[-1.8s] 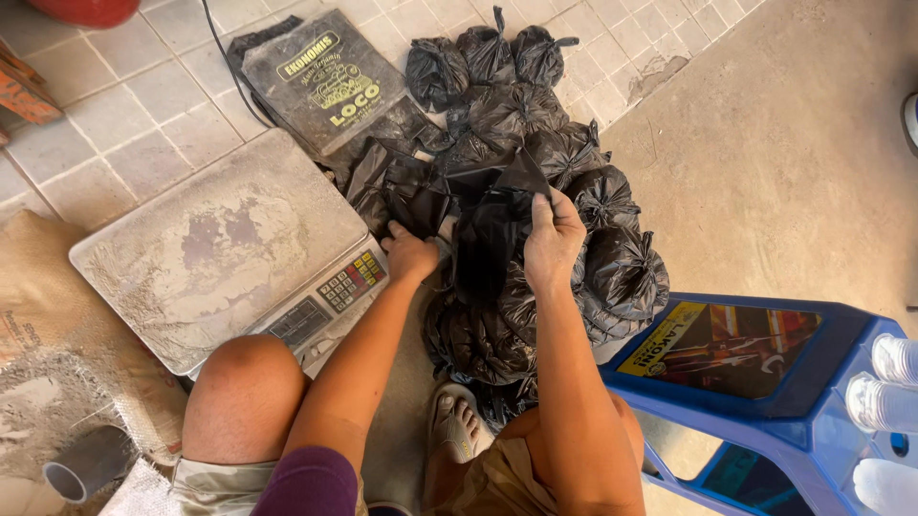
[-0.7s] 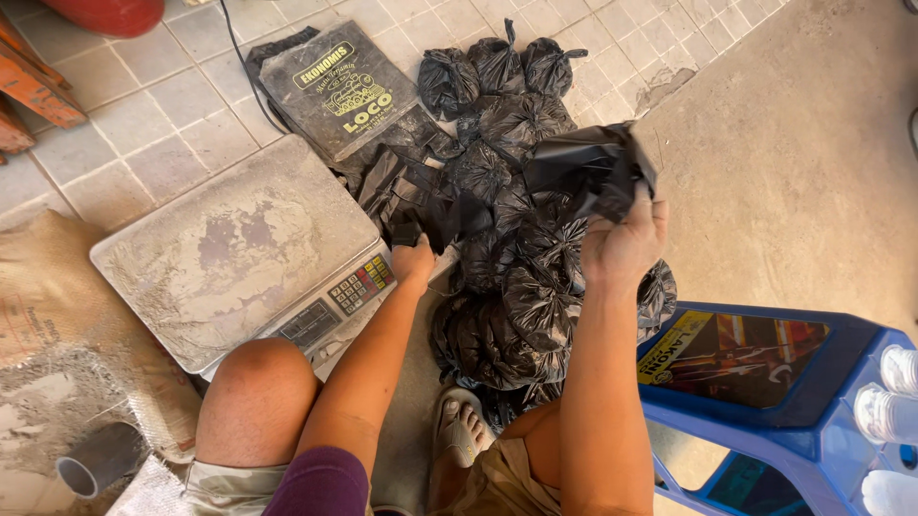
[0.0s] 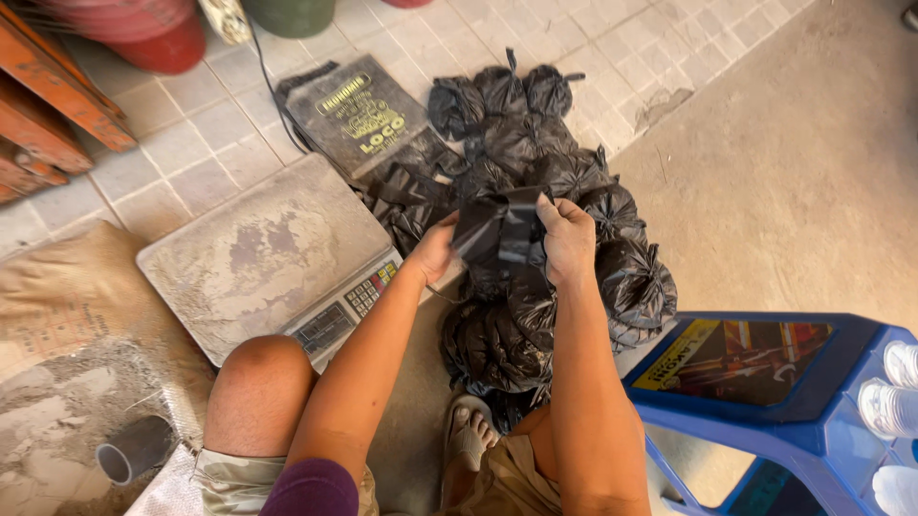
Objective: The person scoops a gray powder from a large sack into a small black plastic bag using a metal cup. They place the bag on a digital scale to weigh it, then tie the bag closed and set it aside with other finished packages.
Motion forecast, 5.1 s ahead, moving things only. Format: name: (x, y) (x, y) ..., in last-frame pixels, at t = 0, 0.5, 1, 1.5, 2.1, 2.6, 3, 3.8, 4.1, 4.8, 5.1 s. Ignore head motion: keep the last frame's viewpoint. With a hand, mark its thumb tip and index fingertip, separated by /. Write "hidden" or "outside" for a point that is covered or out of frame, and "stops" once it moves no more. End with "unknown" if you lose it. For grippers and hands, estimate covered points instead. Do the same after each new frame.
small black plastic bag: (499, 234) (372, 295) (169, 322) (45, 383) outside outside outside outside outside outside outside
left hand: (473, 223)/(477, 210) (332, 310)/(324, 214) (154, 274)/(166, 268) outside outside outside outside outside outside outside outside
right hand: (545, 202)/(536, 219) (393, 258)/(396, 241) (85, 296)/(143, 262) (22, 337)/(37, 275) outside outside outside outside outside outside outside

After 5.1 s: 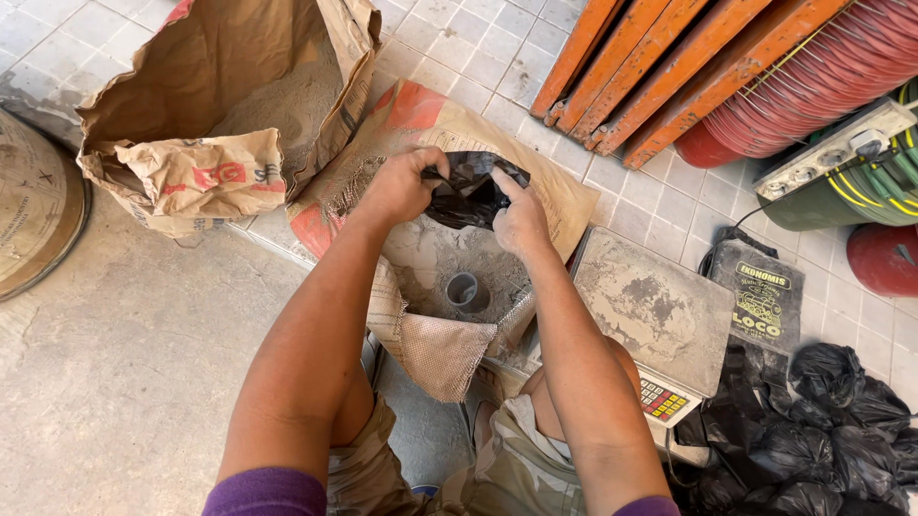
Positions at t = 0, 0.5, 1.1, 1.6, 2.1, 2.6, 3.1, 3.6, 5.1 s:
small black plastic bag: (470, 189) (453, 155) (458, 179) (444, 163) (446, 166) (420, 178) (420, 190) (415, 204) (432, 202)
gray scoop cup: (466, 292) (466, 292) (449, 303) (439, 229) (426, 239) (413, 248) (399, 258) (447, 257) (480, 197)
left hand: (440, 180)/(447, 173) (420, 173)/(423, 155) (427, 186)/(435, 171) (413, 175)/(420, 157) (413, 175)/(421, 160) (391, 191)/(396, 176) (384, 204)/(400, 186) (375, 217)/(395, 199) (436, 204)/(443, 188)
right hand: (506, 210)/(492, 169) (484, 237)/(500, 220) (433, 311)/(451, 293) (431, 244)/(450, 207) (370, 213)/(392, 192) (370, 226)/(376, 211) (397, 277)/(392, 244) (451, 256)/(456, 238) (460, 212)/(477, 196)

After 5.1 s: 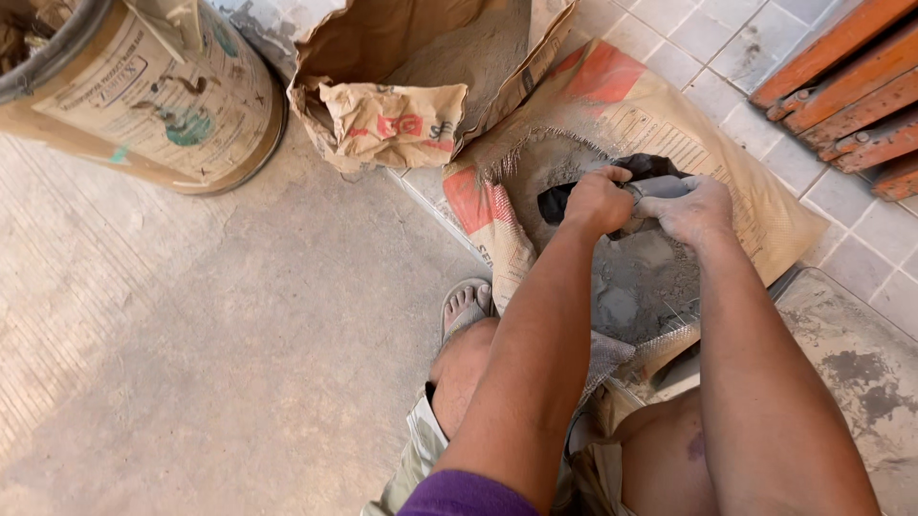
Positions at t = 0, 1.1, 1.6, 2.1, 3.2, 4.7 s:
small black plastic bag: (602, 189) (565, 204) (574, 193) (584, 205) (587, 190) (609, 182)
gray scoop cup: (657, 192) (596, 176) (597, 179) (623, 204) (632, 211) (559, 269)
left hand: (608, 193)/(620, 175) (575, 190)/(583, 161) (584, 189)/(598, 159) (557, 192)/(586, 173) (550, 184)/(560, 177) (601, 168)/(590, 158)
right hand: (632, 208)/(659, 192) (588, 205)/(613, 167) (561, 194)/(578, 176) (606, 223)/(641, 200) (635, 211)/(649, 192) (539, 284)/(576, 267)

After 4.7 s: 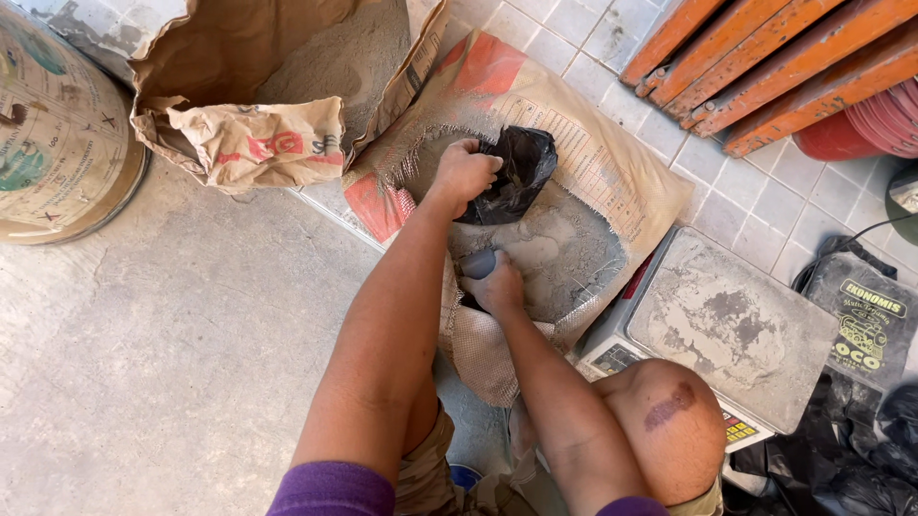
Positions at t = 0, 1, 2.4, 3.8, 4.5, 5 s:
small black plastic bag: (511, 175) (507, 180) (484, 191) (471, 190) (472, 205) (456, 201)
gray scoop cup: (479, 264) (507, 241) (555, 203) (524, 170) (500, 173) (490, 191)
left hand: (501, 164)/(490, 153) (481, 181)/(474, 178) (465, 168)/(460, 179) (438, 192)/(435, 200) (453, 185)/(453, 193) (464, 169)/(465, 169)
right hand: (462, 282)/(494, 259) (511, 237)/(519, 234) (552, 197)/(581, 231) (497, 166)/(544, 172) (506, 167)/(512, 176) (496, 188)/(505, 185)

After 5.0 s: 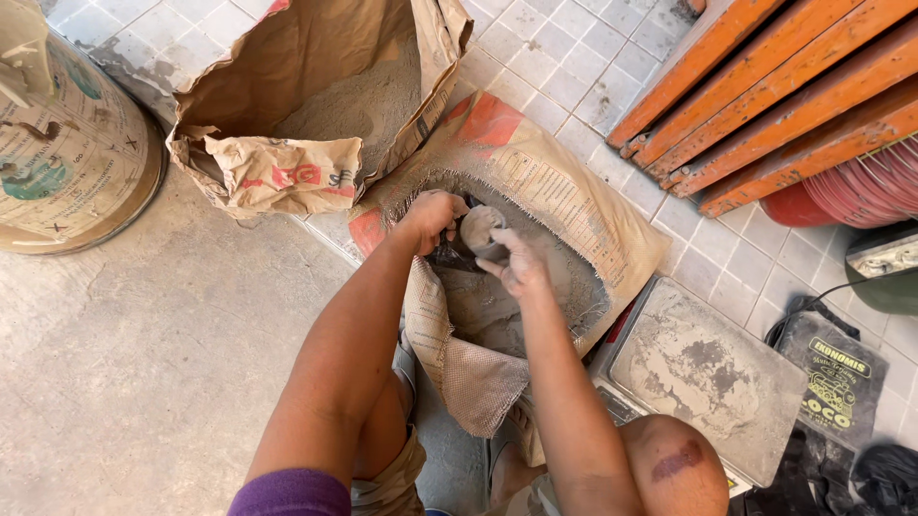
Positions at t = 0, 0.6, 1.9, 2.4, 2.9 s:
small black plastic bag: (453, 239) (452, 233) (478, 225) (471, 230) (474, 233)
gray scoop cup: (485, 232) (457, 224) (475, 279) (460, 286) (498, 272)
left hand: (462, 211)/(463, 211) (443, 214)/(442, 214) (473, 177)/(465, 179) (468, 192)/(455, 184) (472, 218)/(460, 198)
right hand: (491, 230)/(499, 228) (457, 244)/(452, 228) (458, 288)/(490, 275) (442, 298)/(460, 285) (500, 270)/(506, 265)

